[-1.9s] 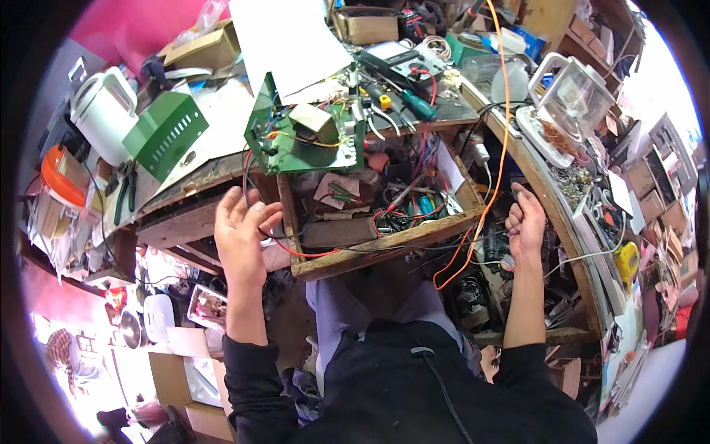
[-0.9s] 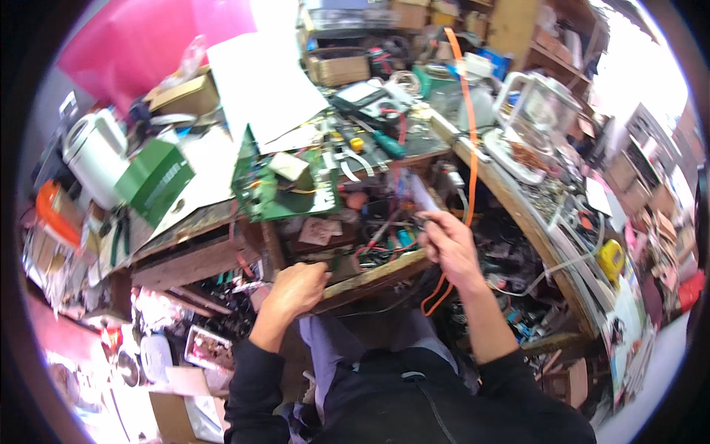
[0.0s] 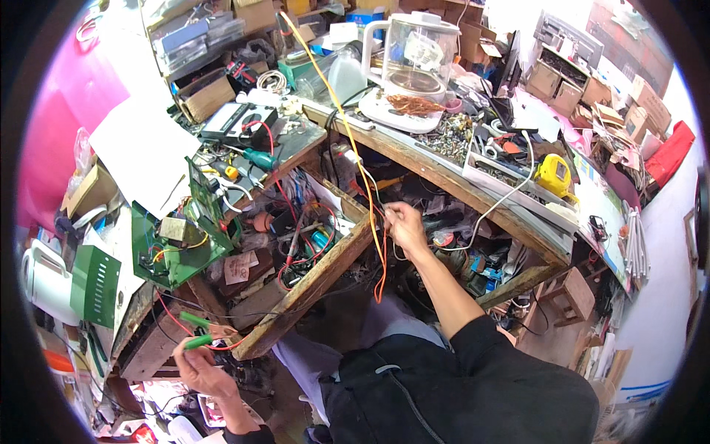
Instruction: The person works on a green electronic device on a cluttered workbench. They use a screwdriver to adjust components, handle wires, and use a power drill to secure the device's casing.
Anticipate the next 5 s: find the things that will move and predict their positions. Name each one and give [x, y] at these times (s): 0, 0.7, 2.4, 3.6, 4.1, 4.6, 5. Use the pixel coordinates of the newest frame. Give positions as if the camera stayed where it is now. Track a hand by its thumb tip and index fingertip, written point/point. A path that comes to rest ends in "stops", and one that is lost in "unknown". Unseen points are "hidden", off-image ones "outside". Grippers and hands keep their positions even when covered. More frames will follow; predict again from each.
green alligator clamp: [205, 331] [236, 299] [241, 304] [241, 302] [236, 304] [232, 314] [229, 312]
black power cord with plug: [383, 211] [357, 182] [356, 201] [373, 199] [373, 197] [384, 199] [379, 201]
left hand: [182, 346]/[193, 338] [225, 319]/[220, 304] [233, 326]/[230, 315] [236, 319]/[232, 309] [229, 326]/[226, 315] [224, 342]/[220, 335] [223, 338]/[219, 330]
right hand: [385, 209]/[382, 206] [354, 185]/[358, 184] [344, 189]/[347, 189] [367, 179]/[362, 173] [359, 178]/[356, 174] stops

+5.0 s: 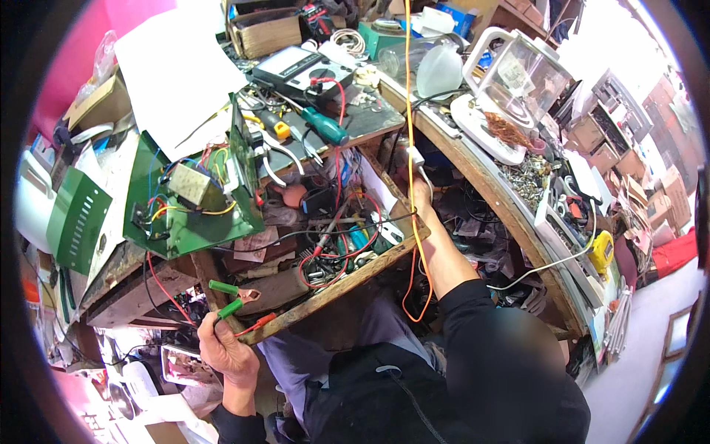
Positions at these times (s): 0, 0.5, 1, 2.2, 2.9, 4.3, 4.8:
green alligator clamp: [233, 297] [236, 300] [237, 302] [238, 297] [246, 299] [245, 282] [244, 282]
left hand: [218, 324]/[214, 312] [221, 326]/[217, 314] [223, 327]/[220, 317] [224, 316]/[225, 308] [237, 320]/[235, 315] [237, 301]/[237, 294] [240, 304]/[238, 297]

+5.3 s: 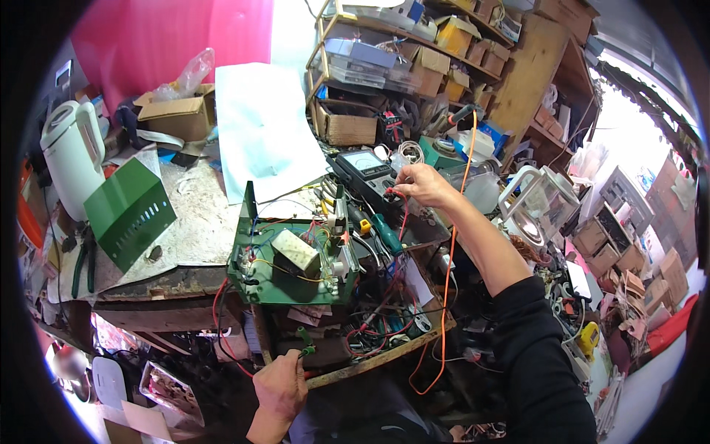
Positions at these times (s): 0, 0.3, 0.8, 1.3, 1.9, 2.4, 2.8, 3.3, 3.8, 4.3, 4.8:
green alligator clamp: [306, 344] [306, 344] [307, 342] [313, 349] [310, 350] [308, 346] [305, 347] [305, 337] [299, 343] [264, 360] [258, 368]
black-tipped multimeter probe: hidden hidden hidden hidden hidden hidden hidden hidden hidden [357, 322] [316, 352]
red-tipped multimeter probe: hidden hidden hidden hidden hidden hidden hidden hidden hidden [361, 319] [331, 339]
left hand: [299, 362]/[299, 356] [298, 362]/[300, 355] [301, 363]/[299, 354] [307, 369]/[304, 359] [302, 367]/[301, 357] [300, 363]/[300, 354] [297, 364]/[297, 352] [296, 353]/[297, 339] [277, 355]/[281, 344] [241, 380]/[242, 368] [254, 380]/[236, 353]
right hand: [394, 190]/[398, 185] [401, 191]/[398, 183] [410, 185]/[399, 180] [411, 186]/[402, 182] [409, 187]/[402, 183] [405, 188]/[402, 183] [407, 186]/[401, 183] [412, 190]/[410, 187] [371, 301]/[366, 293] [369, 323]/[366, 316] [337, 351]/[333, 334]

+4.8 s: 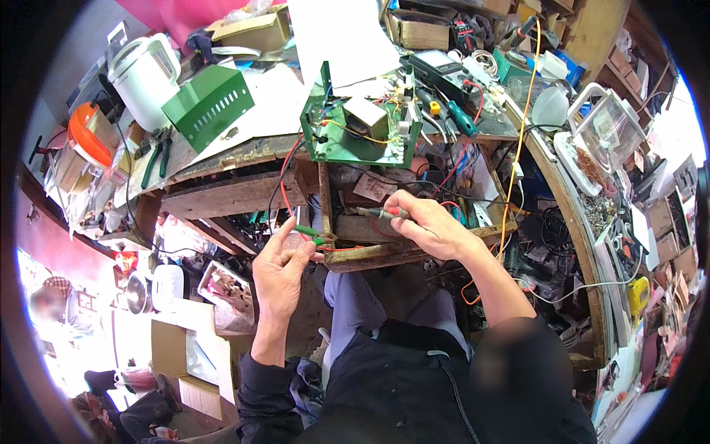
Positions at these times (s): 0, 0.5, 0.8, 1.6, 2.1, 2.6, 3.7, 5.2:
green alligator clamp: [314, 235] [312, 262] [314, 268] [343, 266] [347, 271] [348, 273] [337, 268] [320, 275]
black-tipped multimeter probe: [372, 212] [362, 242] [349, 259] [396, 273] [402, 286] [396, 291] [379, 273] [353, 268]
red-tipped multimeter probe: [390, 214] [377, 243] [365, 263] [439, 222] [421, 232] [391, 238] [390, 231] [433, 220]
left hand: [307, 246]/[295, 221] [321, 264]/[312, 244] [329, 265]/[330, 254] [358, 266]/[357, 256] [362, 270]/[357, 265] [363, 271]/[357, 265] [352, 268]/[349, 263] [335, 265]/[335, 259]
right hand: [395, 226]/[393, 210] [379, 249]/[378, 238] [371, 266]/[365, 252] [436, 222]/[443, 220] [435, 233]/[442, 226] [414, 241]/[415, 236] [393, 238]/[394, 234] [361, 279]/[352, 258]

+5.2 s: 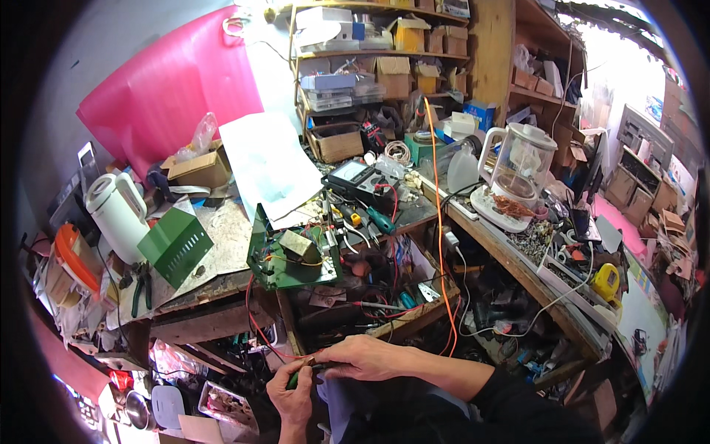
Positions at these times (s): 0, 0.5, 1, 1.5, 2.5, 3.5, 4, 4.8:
green alligator clamp: [296, 376] [241, 377] [293, 335] [298, 335] [303, 334] [297, 335] [309, 334] [305, 331]
black power cord with plug: hidden hidden [453, 269] [453, 275] [461, 276] [449, 281] [466, 289] [465, 291]
black-tipped multimeter probe: [327, 366] [382, 304] stops
left hand: [307, 366]/[306, 361] [235, 373]/[235, 365] [294, 339]/[289, 331] [305, 335]/[299, 328] [309, 334]/[303, 327] [302, 335]/[296, 326] [315, 335]/[309, 327] [310, 328]/[303, 320]
right hand: [330, 374]/[319, 359] [431, 284]/[433, 282] [441, 261]/[437, 266] [435, 248]/[427, 251] [443, 249]/[435, 253] [441, 263]/[434, 266] [436, 256]/[430, 260] [456, 275]/[447, 278]

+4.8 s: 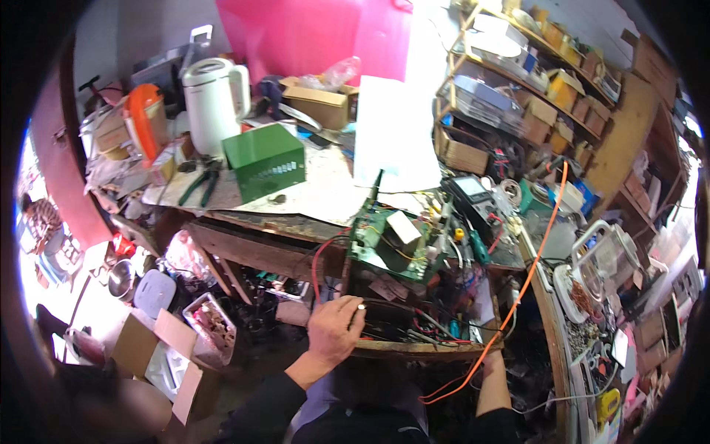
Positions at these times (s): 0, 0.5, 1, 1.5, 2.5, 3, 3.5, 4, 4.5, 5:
green vented metal cover: [265, 161] [261, 163] [261, 158] [327, 117] [411, 194] [404, 213] [396, 224] [398, 221] [323, 180] [320, 192]
green device chassis with transformer: [394, 235] [394, 235] [394, 235] [394, 235] [394, 235] [394, 235] [392, 250] [391, 265] [321, 222] hidden
green alligator clamp: [357, 312] [357, 326] [357, 326] [357, 326] [357, 326] [357, 326] [357, 326] [357, 326] hidden hidden
black power cord with plug: [490, 346] [481, 371] [492, 371] [506, 335] hidden hidden hidden hidden hidden hidden
left hand: [363, 312]/[361, 300] [239, 169]/[224, 168] [229, 144]/[232, 147] [272, 102]/[278, 96] [367, 153]/[378, 159] [361, 193]/[371, 195] [365, 206]/[368, 214] [359, 219]/[366, 217] [289, 179]/[287, 180] [309, 202]/[295, 191]
right hand: [494, 328]/[484, 326] [489, 365]/[484, 365] [498, 368]/[495, 364] [514, 337]/[511, 333] [452, 239]/[454, 223] [436, 265]/[447, 247] [449, 253]/[440, 249] [442, 246]/[440, 233] [363, 180]/[357, 181] [410, 171]/[407, 179]

